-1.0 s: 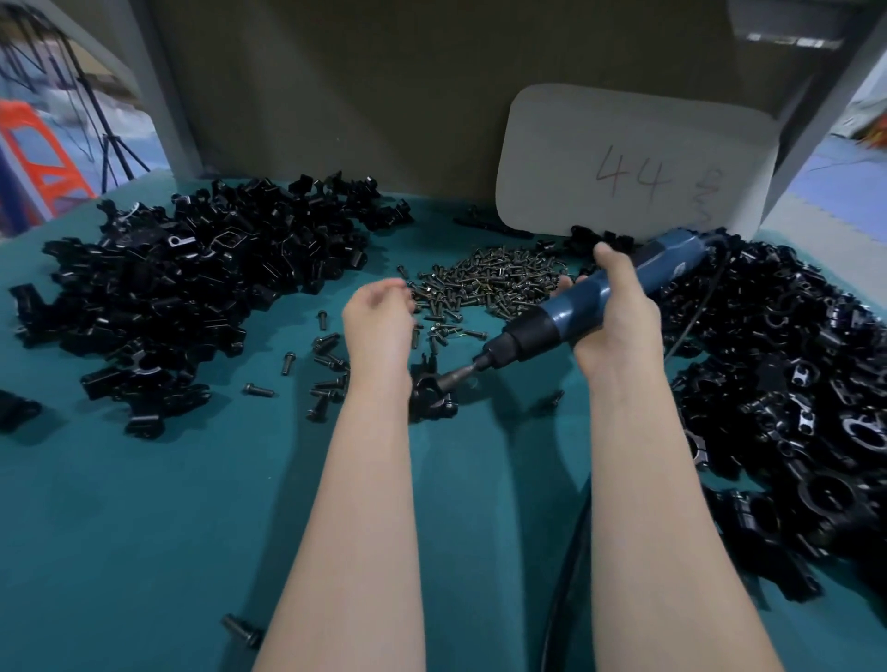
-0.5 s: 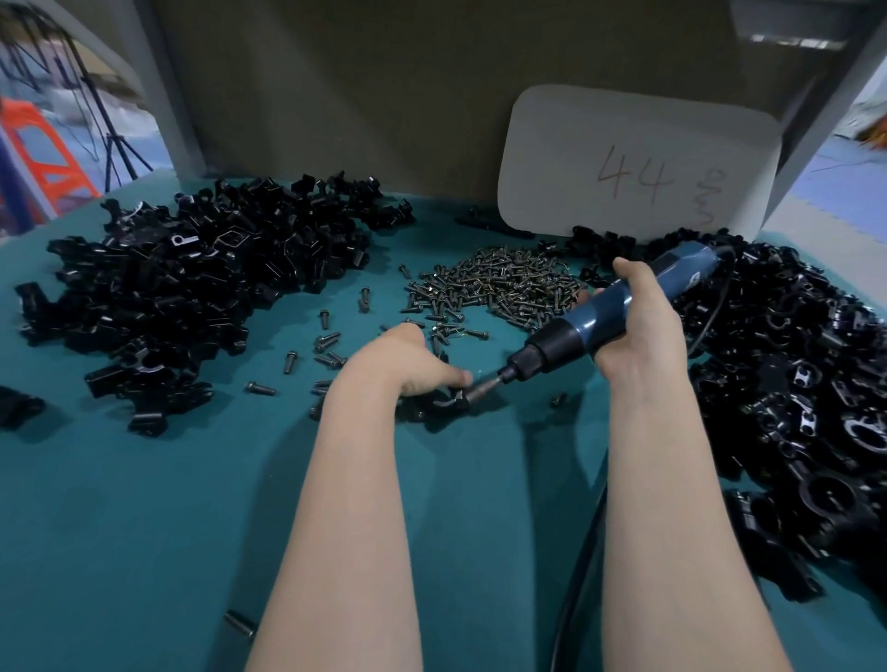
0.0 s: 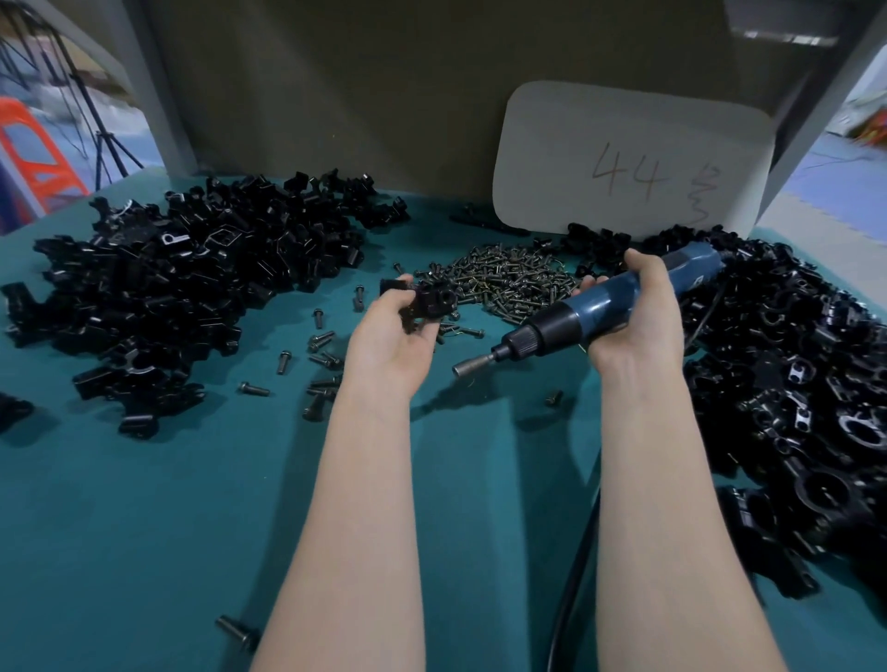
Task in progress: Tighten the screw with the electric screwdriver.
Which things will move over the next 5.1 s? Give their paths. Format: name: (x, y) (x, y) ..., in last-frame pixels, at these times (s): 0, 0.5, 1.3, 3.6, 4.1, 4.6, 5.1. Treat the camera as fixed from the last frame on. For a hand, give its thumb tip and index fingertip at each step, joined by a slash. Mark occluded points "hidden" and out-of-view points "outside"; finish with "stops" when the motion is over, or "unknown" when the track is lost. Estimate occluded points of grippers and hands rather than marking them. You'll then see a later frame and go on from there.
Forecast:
blue electric screwdriver: (599, 308) (603, 301) (625, 291) (637, 274) (634, 269) (632, 259) (628, 251)
left hand: (419, 293)/(422, 280) (415, 273)/(437, 275) (449, 284)/(454, 293) (454, 300)/(437, 305) (447, 307)/(437, 322) (449, 310)/(438, 327) (451, 311)/(440, 329)
right hand: (610, 253)/(618, 270) (627, 248)/(626, 265) (692, 250)/(675, 278) (671, 242)/(693, 266) (665, 232)/(691, 255) (656, 222)/(687, 239) (654, 213)/(684, 219)

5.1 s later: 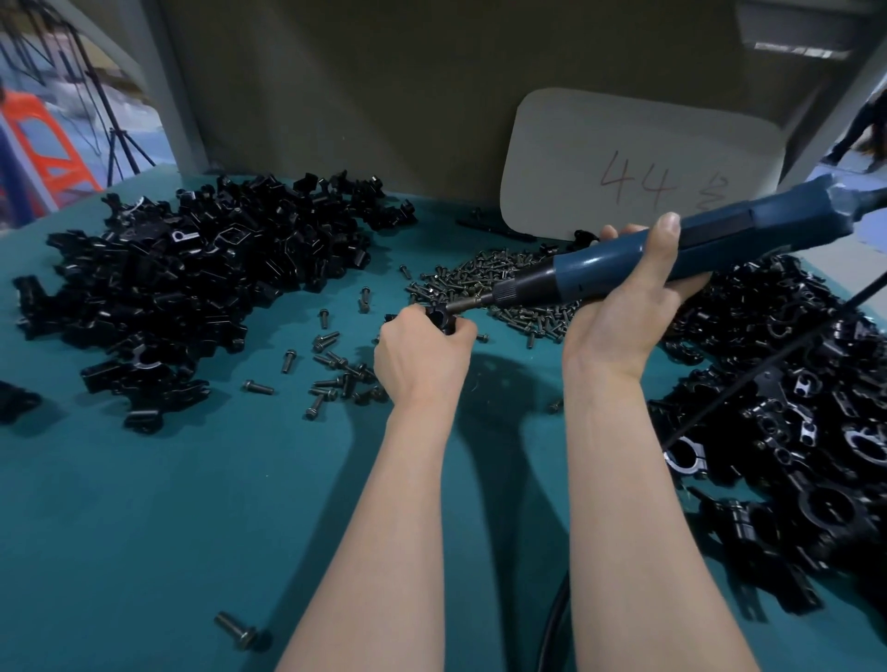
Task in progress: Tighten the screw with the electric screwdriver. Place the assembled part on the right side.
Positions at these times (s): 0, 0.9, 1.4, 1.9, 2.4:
blue electric screwdriver: (635, 259) (585, 313) (537, 351) (547, 364) (547, 364)
black metal clamp with screw: (437, 319) (426, 271) (528, 300) (862, 457) hidden
left hand: (456, 314)/(445, 332) (408, 249)/(410, 226) (547, 300)/(560, 269) (868, 452)/(869, 461) (820, 428)/(830, 444)
right hand: (662, 222)/(692, 228) (558, 283)/(625, 254) (577, 297)/(567, 300) outside (886, 413)/(883, 410)

